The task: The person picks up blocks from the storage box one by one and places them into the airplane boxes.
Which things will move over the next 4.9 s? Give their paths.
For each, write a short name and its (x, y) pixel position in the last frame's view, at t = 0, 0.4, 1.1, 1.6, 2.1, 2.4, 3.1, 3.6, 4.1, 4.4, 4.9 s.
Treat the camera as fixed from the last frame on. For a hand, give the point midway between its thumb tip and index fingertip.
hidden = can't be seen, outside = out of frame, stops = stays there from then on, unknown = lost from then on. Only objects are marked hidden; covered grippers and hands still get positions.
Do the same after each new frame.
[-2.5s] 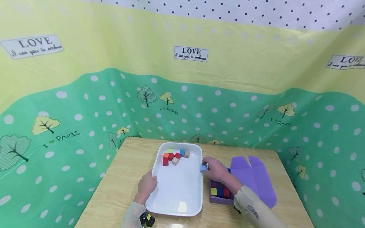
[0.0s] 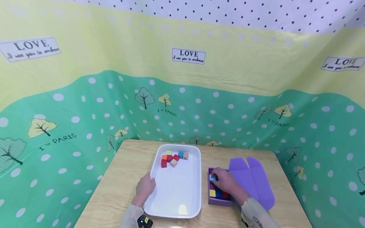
plain wooden block: (173, 163) (173, 163) (173, 163) (173, 163) (178, 165) (181, 166) (190, 170) (207, 172) (219, 174) (220, 177) (219, 178)
right hand: (210, 180) (198, 175) (170, 171) (167, 172) (172, 172) (173, 170) (186, 171) (203, 174) (216, 177) (217, 178) (218, 181)

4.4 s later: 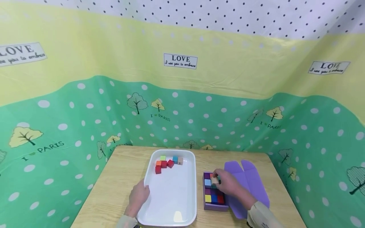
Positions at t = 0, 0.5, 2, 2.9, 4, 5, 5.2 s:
plain wooden block: (180, 161) (180, 161) (180, 161) hidden (181, 164) (220, 176) (220, 178)
right hand: (212, 182) (213, 185) (204, 184) (172, 170) (179, 166) (217, 177) (218, 180)

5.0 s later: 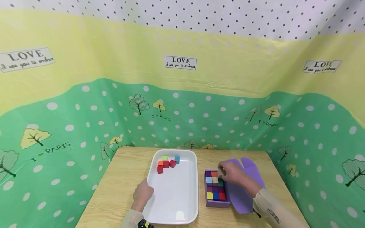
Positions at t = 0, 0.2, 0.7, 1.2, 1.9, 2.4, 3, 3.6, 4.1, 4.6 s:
plain wooden block: (220, 173) (221, 175) (220, 178) (220, 179) (219, 180) (220, 180) (221, 181) (221, 181) hidden hidden
red block: (172, 163) (172, 163) (172, 163) (172, 163) (172, 163) (172, 163) (170, 164) (172, 166) (178, 165) (200, 170)
right hand: (218, 174) (219, 177) (219, 180) (219, 182) (219, 183) (192, 176) (168, 168) (170, 170) (176, 168) (197, 172)

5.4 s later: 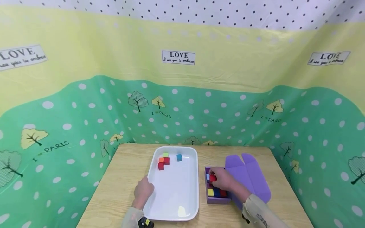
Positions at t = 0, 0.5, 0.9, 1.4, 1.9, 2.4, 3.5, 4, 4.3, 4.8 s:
teal block: (179, 157) (179, 157) (179, 157) (179, 157) (179, 157) (179, 157) (177, 162) (192, 162) (204, 169) (215, 175)
right hand: (209, 180) (207, 185) (207, 187) (206, 187) (193, 176) (176, 165) (176, 167) (189, 166) (201, 172) (213, 178)

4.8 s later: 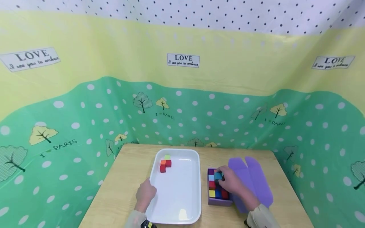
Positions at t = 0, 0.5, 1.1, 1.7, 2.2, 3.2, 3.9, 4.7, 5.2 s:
teal block: (218, 176) (220, 182) (219, 185) stops
red block: (163, 169) (163, 169) (163, 169) (163, 169) (163, 169) (161, 169) (169, 169) (177, 169) (205, 168)
right hand: (216, 179) (218, 184) (215, 188) (215, 187) (212, 186) (159, 175) (159, 177) (176, 172) (202, 169)

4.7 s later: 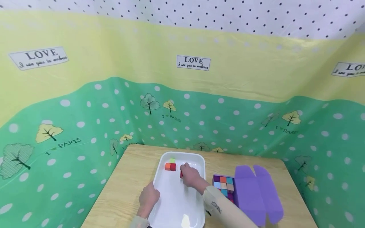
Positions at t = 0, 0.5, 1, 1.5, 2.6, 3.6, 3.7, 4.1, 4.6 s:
red block: (182, 174) (211, 174) (227, 180) (232, 186) (231, 191) (230, 194) stops
right hand: (181, 177) (209, 175) (225, 183) (230, 189) (230, 195) (229, 198) (229, 198) (228, 198) (225, 201)

